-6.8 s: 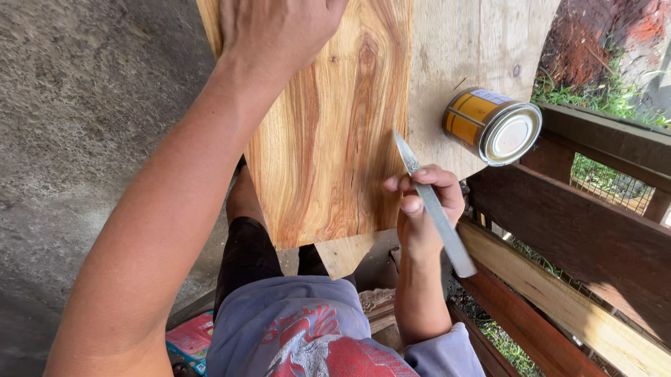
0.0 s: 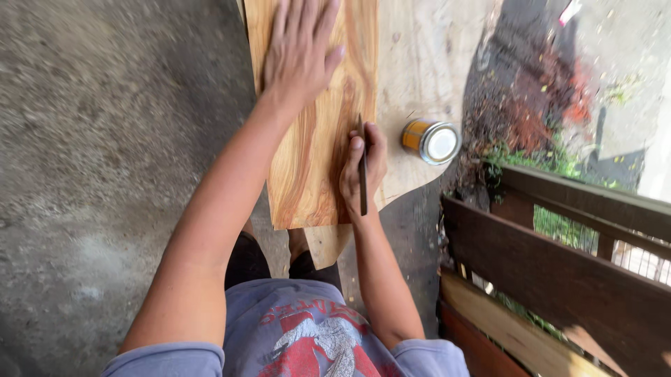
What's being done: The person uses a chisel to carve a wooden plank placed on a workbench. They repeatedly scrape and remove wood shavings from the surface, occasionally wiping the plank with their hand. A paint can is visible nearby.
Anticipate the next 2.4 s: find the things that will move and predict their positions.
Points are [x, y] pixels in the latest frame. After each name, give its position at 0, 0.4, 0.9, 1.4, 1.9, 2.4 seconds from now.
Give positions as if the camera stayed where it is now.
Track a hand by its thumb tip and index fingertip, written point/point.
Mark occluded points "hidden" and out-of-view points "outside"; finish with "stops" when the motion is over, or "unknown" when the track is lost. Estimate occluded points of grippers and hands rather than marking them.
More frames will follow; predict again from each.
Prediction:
flat metal chisel blade: [362, 168] [366, 183] [408, 277] hidden hidden hidden
orange-grained wooden plank: [320, 105] [320, 105] [321, 102] [321, 158] [325, 175] [325, 175]
left hand: [361, 33]/outside [312, 194]/[295, 155] [295, 190]/[286, 191] [294, 230]/[288, 226] [183, 275]/[178, 263] [81, 329]/[85, 325]
right hand: [359, 131]/[371, 115] [362, 138]/[366, 121] [395, 249]/[396, 251] [358, 294]/[358, 301] [383, 274]/[396, 255] [298, 285]/[294, 259]

